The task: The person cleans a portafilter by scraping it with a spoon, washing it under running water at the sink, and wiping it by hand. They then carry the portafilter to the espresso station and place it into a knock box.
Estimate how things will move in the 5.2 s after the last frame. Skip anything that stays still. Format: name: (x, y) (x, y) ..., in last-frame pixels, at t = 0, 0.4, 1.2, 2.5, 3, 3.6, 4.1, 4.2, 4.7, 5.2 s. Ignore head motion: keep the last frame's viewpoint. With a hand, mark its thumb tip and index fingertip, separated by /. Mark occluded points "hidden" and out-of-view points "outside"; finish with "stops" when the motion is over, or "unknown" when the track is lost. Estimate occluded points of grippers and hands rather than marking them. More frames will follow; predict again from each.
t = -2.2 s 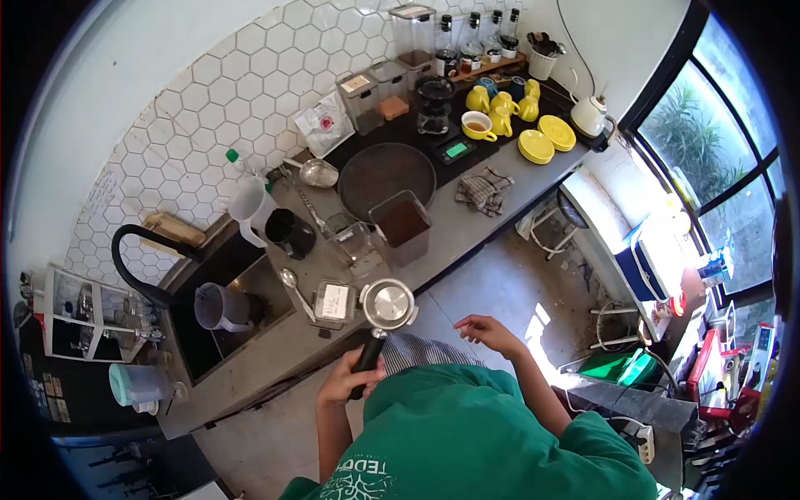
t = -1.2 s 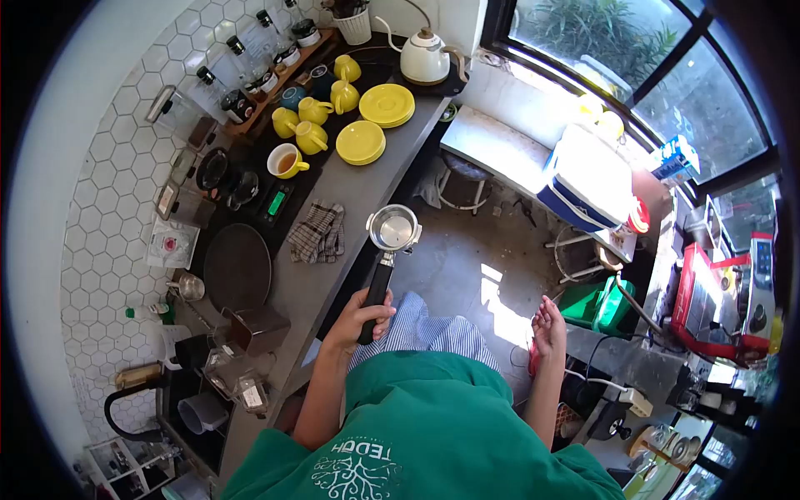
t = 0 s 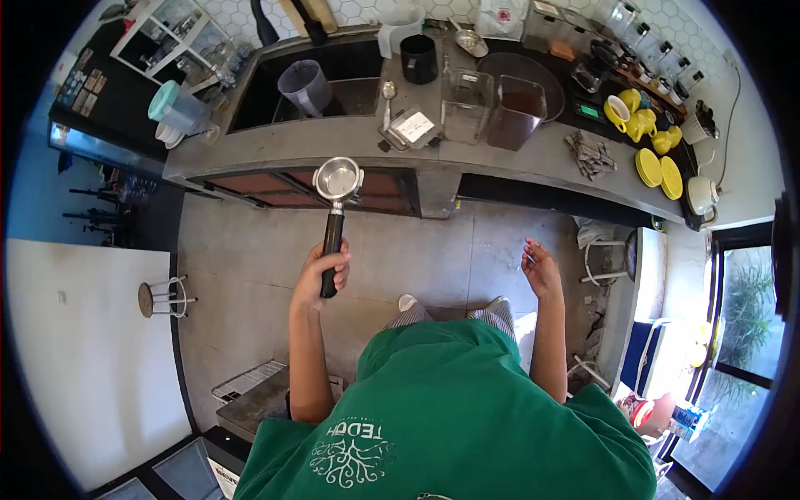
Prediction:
steel portafilter with black handle: (336, 206) (283, 85) (428, 1) (690, 121) (673, 114) (583, 86) (334, 48) (307, 49) (292, 77) (277, 83)
black cleaning brush with red head: hidden hidden hidden (706, 106) (712, 110) (695, 122) (516, 125) (473, 108) (341, 67) (294, 60)
left hand: (347, 254)/(342, 252) (271, 113)/(265, 109) (427, 44)/(425, 48) (698, 145)/(692, 140) (688, 142)/(681, 139) (603, 146)/(590, 140) (327, 95)/(327, 93) (301, 92)/(300, 91) (291, 102)/(287, 103) (267, 109)/(265, 106)
right hand: (533, 245)/(527, 241) (548, 280)/(544, 274) (635, 238)/(632, 232) (703, 107)/(710, 107) (714, 97)/(717, 99) (727, 106)/(720, 94) (524, 74)/(507, 71) (476, 70)/(462, 69) (344, 79)/(346, 65) (302, 67)/(294, 57)

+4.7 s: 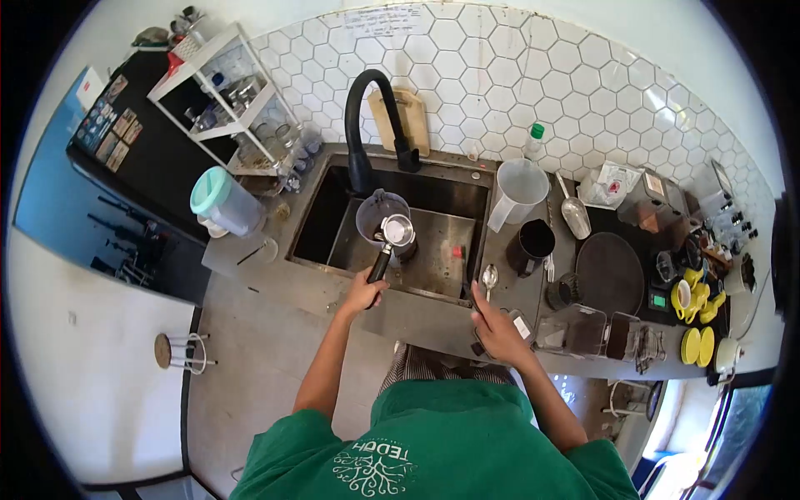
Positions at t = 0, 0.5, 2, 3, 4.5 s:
steel portafilter with black handle: (390, 246) (366, 240) (351, 225) (354, 230) (371, 237)
black cleaning brush with red head: (468, 285) (396, 229) (398, 313) stops
black pitcher: (530, 246) (530, 246) (530, 246) (537, 247) (398, 199)
left hand: (387, 284)/(381, 282) (352, 274)/(349, 269) (351, 254)/(344, 252) (356, 254)/(351, 262) (367, 268)/(365, 264)
right hand: (473, 314)/(476, 286) (411, 252)/(399, 228) (405, 322)/(399, 308) (544, 261)/(554, 281) (391, 224)/(398, 223)

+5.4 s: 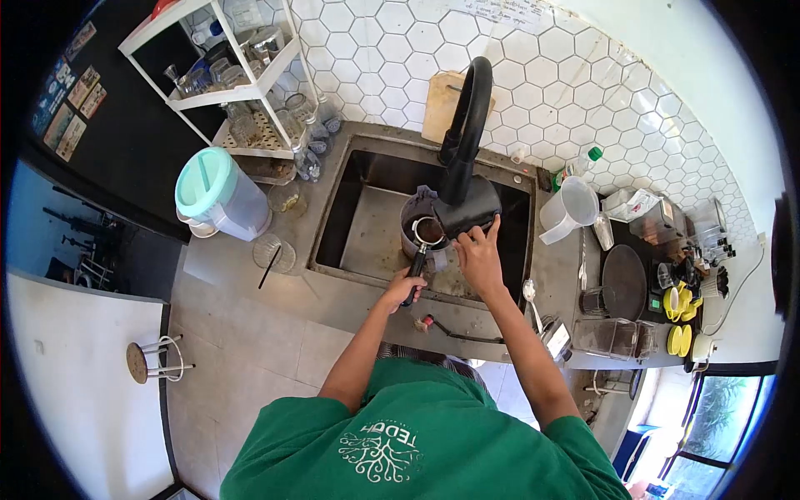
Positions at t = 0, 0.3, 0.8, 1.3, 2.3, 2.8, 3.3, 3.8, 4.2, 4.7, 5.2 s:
steel portafilter with black handle: (422, 247) (424, 246) (421, 237) (424, 223) (430, 240) (429, 244) (431, 241) (434, 242) (436, 243) (428, 241) (428, 241)
black pitcher: (468, 206) (474, 206) (525, 266) (560, 278) (563, 271) stops
left hand: (425, 283)/(420, 280) (425, 283)/(421, 278) (411, 265)/(404, 260) (396, 244)/(396, 234) (425, 276)/(422, 272) (421, 279)/(419, 272) (426, 276)/(422, 272) (424, 276)/(424, 266) (423, 275)/(417, 257) (416, 272)/(413, 264) (430, 282)/(425, 279)
right hand: (458, 243)/(463, 243) (462, 238)/(469, 239) (543, 294)/(539, 299) (570, 305)/(564, 310) (482, 276)/(485, 256) (453, 256)/(449, 234) (454, 256)/(448, 236) (464, 254)/(462, 237) (459, 252)/(453, 246) (452, 240)/(456, 242) (441, 245)/(432, 221)

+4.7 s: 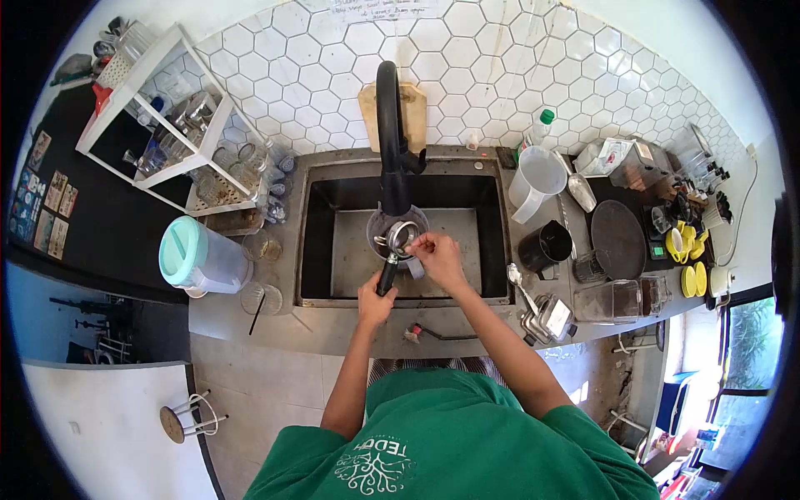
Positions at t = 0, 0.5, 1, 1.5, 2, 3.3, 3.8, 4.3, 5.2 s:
steel portafilter with black handle: (394, 254) (392, 254) (387, 255) (387, 244) (392, 240) (385, 239) (413, 275) (463, 280) (467, 268)
left hand: (390, 286)/(385, 280) (403, 294)/(398, 291) (391, 293)/(386, 289) (361, 270)/(357, 257) (389, 281)/(384, 276) (385, 271)/(388, 271) (417, 318)/(414, 321) (449, 345)/(448, 341) (391, 347)/(395, 345)
right hand: (410, 249)/(416, 249) (403, 256)/(388, 235) (410, 249)/(400, 250) (411, 245)/(407, 222) (393, 237)/(398, 215) (400, 255)/(406, 240) (416, 289)/(406, 303) (456, 299)/(460, 304) (478, 299)/(481, 289)

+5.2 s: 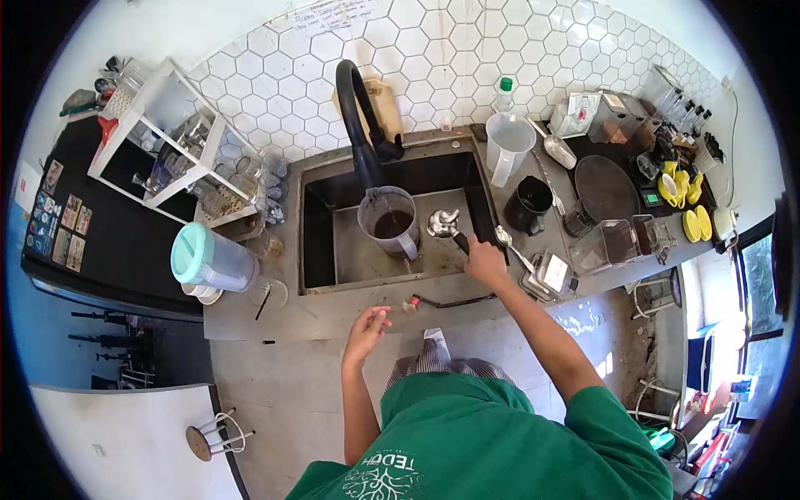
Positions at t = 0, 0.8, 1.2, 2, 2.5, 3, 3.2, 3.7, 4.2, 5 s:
steel portafilter with black handle: (452, 232) (525, 275) (642, 411) (701, 464) hidden hidden hidden hidden hidden hidden
left hand: (385, 313)/(391, 312) (438, 305)/(442, 304) (572, 361)/(573, 359) (589, 356)/(583, 349) (689, 326)/(686, 320) (687, 341)/(683, 337) (693, 339)/(689, 336) (699, 340)/(696, 339) (692, 338)/(688, 335) (662, 341)/(659, 336)
right hand: (467, 261)/(470, 252) (520, 323)/(520, 315) (607, 444)/(608, 435) (680, 474)/(678, 474) unknown

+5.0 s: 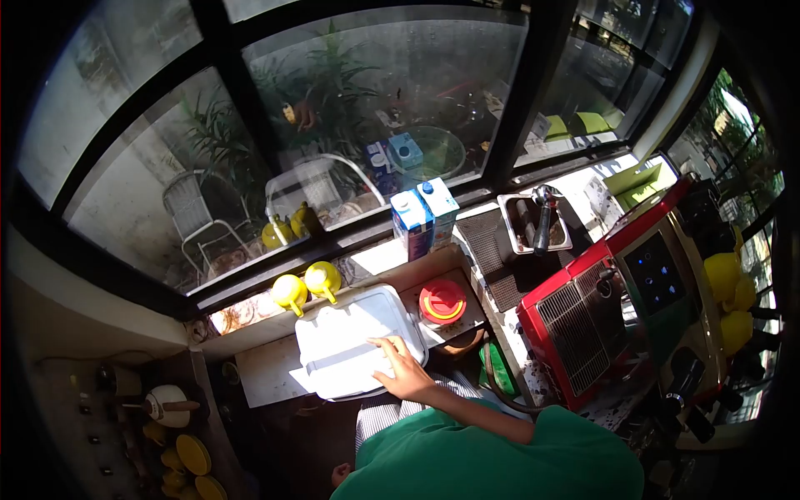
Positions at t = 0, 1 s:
left hand: (350, 462)/(346, 461) outside
right hand: (376, 371)/(374, 339) (333, 486)/(326, 478)

